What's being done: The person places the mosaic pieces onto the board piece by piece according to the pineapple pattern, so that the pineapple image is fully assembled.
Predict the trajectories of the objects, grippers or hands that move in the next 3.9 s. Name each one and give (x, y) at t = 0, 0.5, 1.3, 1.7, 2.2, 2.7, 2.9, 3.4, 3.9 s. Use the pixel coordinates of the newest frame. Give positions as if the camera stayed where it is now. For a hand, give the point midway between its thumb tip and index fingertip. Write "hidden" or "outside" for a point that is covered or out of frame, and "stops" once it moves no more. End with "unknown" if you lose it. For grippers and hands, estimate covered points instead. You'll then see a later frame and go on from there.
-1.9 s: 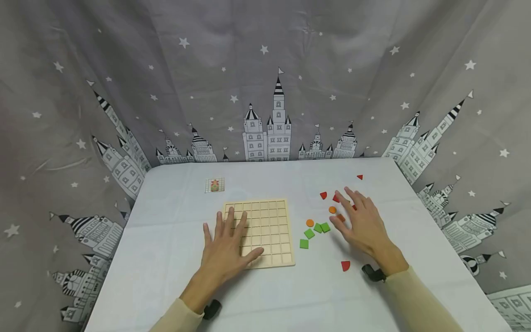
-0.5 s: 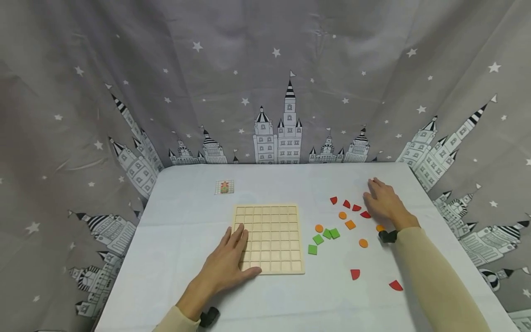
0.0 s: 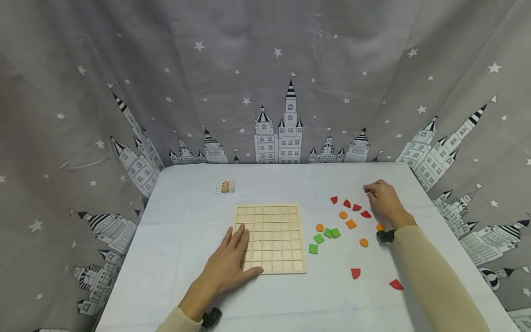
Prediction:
wooden grid board: (270, 238) (270, 238) (270, 238) (270, 238) (270, 238) (270, 238) (270, 238) (282, 241) (284, 242)
small red triangle tile: hidden (365, 194) (344, 194) (322, 201) (294, 214) (277, 219) (273, 217) (278, 218) (280, 221)
right hand: (355, 191) (353, 196) (333, 195) (311, 200) (284, 213) (267, 217) (263, 215) (267, 213) (268, 218)

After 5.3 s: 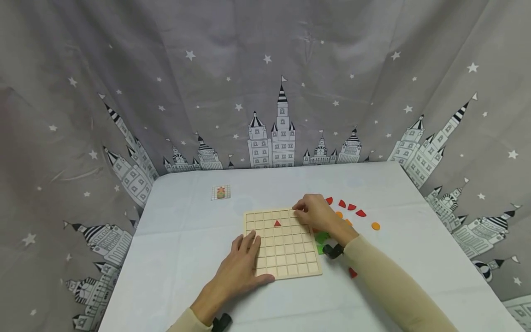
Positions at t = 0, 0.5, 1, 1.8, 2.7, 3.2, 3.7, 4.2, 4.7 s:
orange square tile: (348, 222) (348, 222) (348, 222) (346, 224) (335, 221) (321, 222) (307, 225) (295, 228) (285, 230)
right hand: (284, 210) (309, 208) (330, 216) (335, 225) (325, 224) (312, 225) (297, 228) (285, 230) (274, 231)

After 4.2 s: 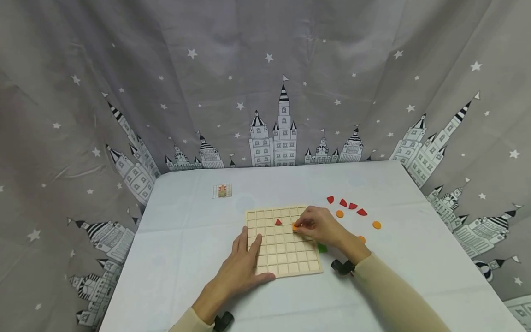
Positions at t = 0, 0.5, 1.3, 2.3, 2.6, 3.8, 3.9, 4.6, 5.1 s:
orange square tile: (296, 227) (286, 229) (281, 229) stops
red quarter-circle tile: (394, 279) (394, 279) (394, 279) (394, 279) (394, 279) (394, 279) (394, 279) (391, 272) (379, 259)
right hand: (286, 229) (275, 230) (270, 230) (268, 230) (274, 230) (365, 259) (370, 264) (374, 273) (361, 260)

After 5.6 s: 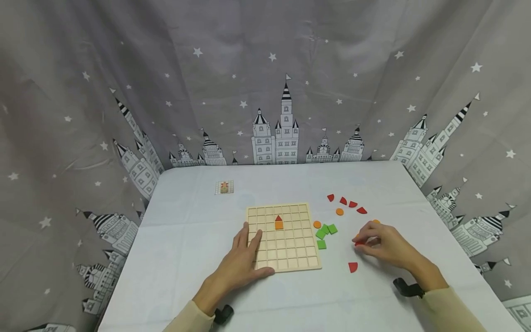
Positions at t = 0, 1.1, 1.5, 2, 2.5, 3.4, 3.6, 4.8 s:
red quarter-circle tile: (359, 243) (327, 228) (320, 225) (309, 222) (297, 223) (289, 225) stops
right hand: (346, 246) (314, 231) (307, 229) (295, 225) (284, 225) stops

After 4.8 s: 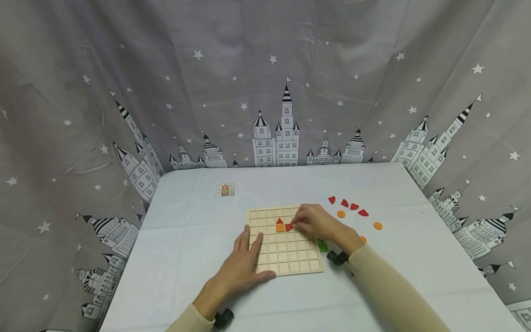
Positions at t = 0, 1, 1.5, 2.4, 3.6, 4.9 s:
red quarter-circle tile: (354, 270) (354, 270) (354, 270) (352, 265) (325, 246) (279, 225)
right hand: (283, 226) (325, 243) (341, 267) (337, 267) (313, 248) (266, 227)

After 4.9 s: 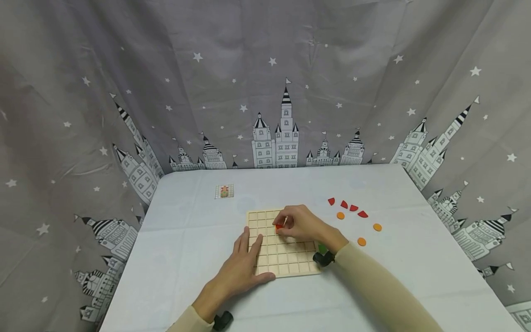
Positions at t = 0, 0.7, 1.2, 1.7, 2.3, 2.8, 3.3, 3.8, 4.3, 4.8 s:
right hand: (266, 229) (257, 228) (256, 229) (259, 232) (263, 231) (278, 220) (302, 213) (324, 214) stops

